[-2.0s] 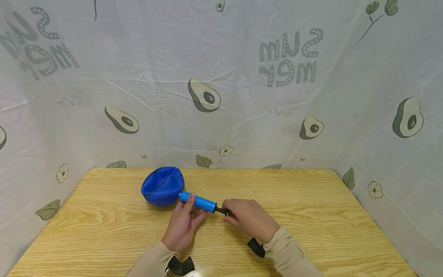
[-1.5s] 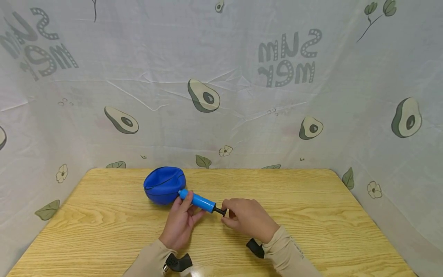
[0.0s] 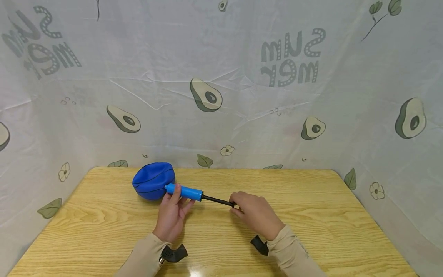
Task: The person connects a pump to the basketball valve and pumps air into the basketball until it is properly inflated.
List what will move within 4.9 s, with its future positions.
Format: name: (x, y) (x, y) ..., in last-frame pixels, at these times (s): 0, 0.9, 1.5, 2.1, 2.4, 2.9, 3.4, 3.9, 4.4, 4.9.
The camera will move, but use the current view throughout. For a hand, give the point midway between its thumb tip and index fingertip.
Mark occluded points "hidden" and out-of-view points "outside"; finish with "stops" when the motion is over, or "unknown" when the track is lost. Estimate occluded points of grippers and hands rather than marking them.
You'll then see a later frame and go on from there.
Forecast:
small blue basketball: (153, 181) (165, 187) (167, 187) (167, 186) (163, 184) (159, 183) (160, 183) (168, 187) stops
blue hand pump with black plunger: (193, 194) (209, 205) (209, 204) (209, 203) (203, 200) (198, 197) (201, 199) (211, 208) stops
left hand: (182, 185) (199, 193) (199, 192) (197, 191) (192, 188) (186, 187) (190, 190) (202, 195) (201, 193) (200, 192)
right hand: (234, 209) (230, 216) (229, 216) (229, 215) (233, 213) (235, 213) (233, 216) (231, 222) stops

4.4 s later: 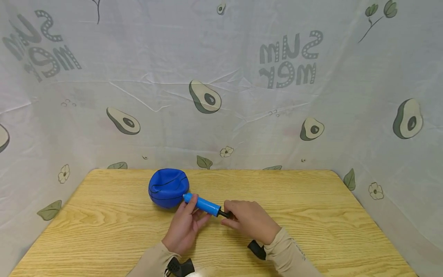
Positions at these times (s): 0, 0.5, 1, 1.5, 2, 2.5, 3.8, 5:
small blue basketball: (168, 188) (169, 187) (168, 186) (156, 184) (153, 184) (161, 187) (154, 182) (163, 187)
blue hand pump with black plunger: (211, 208) (211, 208) (209, 207) (192, 194) (188, 192) (204, 203) (195, 196) (208, 208)
left hand: (201, 194) (200, 193) (197, 192) (180, 184) (178, 182) (195, 192) (184, 184) (200, 196)
right hand: (229, 221) (229, 221) (228, 220) (239, 209) (231, 211) (228, 218) (238, 217) (228, 223)

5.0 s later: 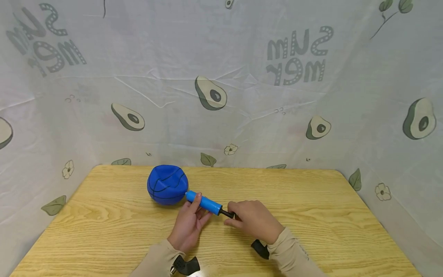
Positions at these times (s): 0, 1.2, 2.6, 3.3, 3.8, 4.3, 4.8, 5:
small blue basketball: (167, 185) (159, 180) (169, 185) (165, 184) (156, 179) (156, 180) (166, 185) (170, 186)
blue hand pump with black plunger: (213, 206) (198, 192) (214, 206) (207, 199) (195, 190) (199, 195) (212, 205) (216, 208)
left hand: (204, 194) (186, 181) (205, 195) (196, 187) (183, 180) (188, 186) (203, 194) (208, 196)
right hand: (233, 222) (241, 212) (232, 220) (235, 214) (241, 205) (241, 210) (234, 220) (232, 221)

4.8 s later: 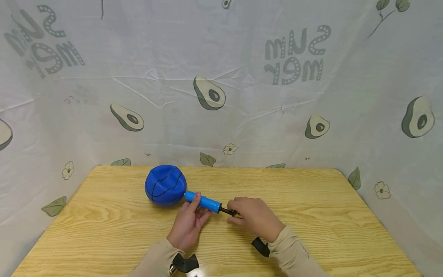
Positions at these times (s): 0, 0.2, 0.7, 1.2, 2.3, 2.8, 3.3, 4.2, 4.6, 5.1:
small blue basketball: (165, 185) (170, 186) (165, 185) (155, 181) (167, 185) (168, 185) (164, 182) (156, 179) (162, 182) (167, 185)
blue hand pump with black plunger: (211, 205) (215, 208) (209, 202) (193, 190) (212, 206) (214, 204) (205, 198) (197, 194) (205, 200) (213, 203)
left hand: (203, 194) (207, 196) (199, 190) (180, 181) (204, 195) (205, 192) (195, 188) (188, 186) (197, 191) (205, 192)
right hand: (233, 219) (232, 221) (233, 215) (239, 205) (231, 219) (230, 215) (232, 212) (238, 209) (232, 214) (229, 214)

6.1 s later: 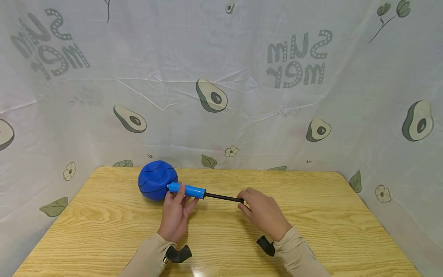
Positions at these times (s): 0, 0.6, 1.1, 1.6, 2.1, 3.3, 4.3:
small blue basketball: (157, 180) (159, 182) (170, 187) (169, 187) (160, 184) (169, 189) (161, 186)
blue hand pump with black plunger: (196, 192) (203, 197) (215, 206) (214, 203) (199, 194) (215, 206) (202, 195)
left hand: (185, 184) (195, 190) (208, 195) (204, 192) (188, 186) (207, 195) (191, 186)
right hand: (242, 204) (237, 211) (231, 217) (232, 214) (239, 207) (232, 218) (238, 209)

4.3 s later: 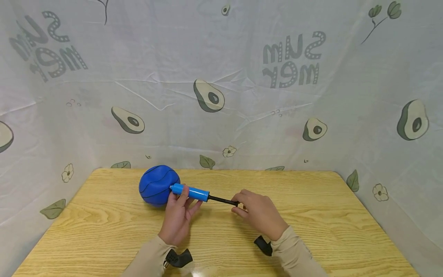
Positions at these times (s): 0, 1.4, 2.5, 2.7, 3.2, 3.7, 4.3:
small blue basketball: (159, 185) (166, 189) (153, 177) (153, 177) (162, 183) (167, 185) (156, 181)
blue hand pump with black plunger: (199, 195) (212, 205) (191, 187) (191, 187) (206, 199) (210, 200) (195, 189)
left hand: (189, 186) (205, 195) (183, 179) (184, 180) (200, 190) (202, 190) (185, 181)
right hand: (236, 208) (228, 216) (236, 201) (233, 203) (228, 211) (228, 210) (238, 198)

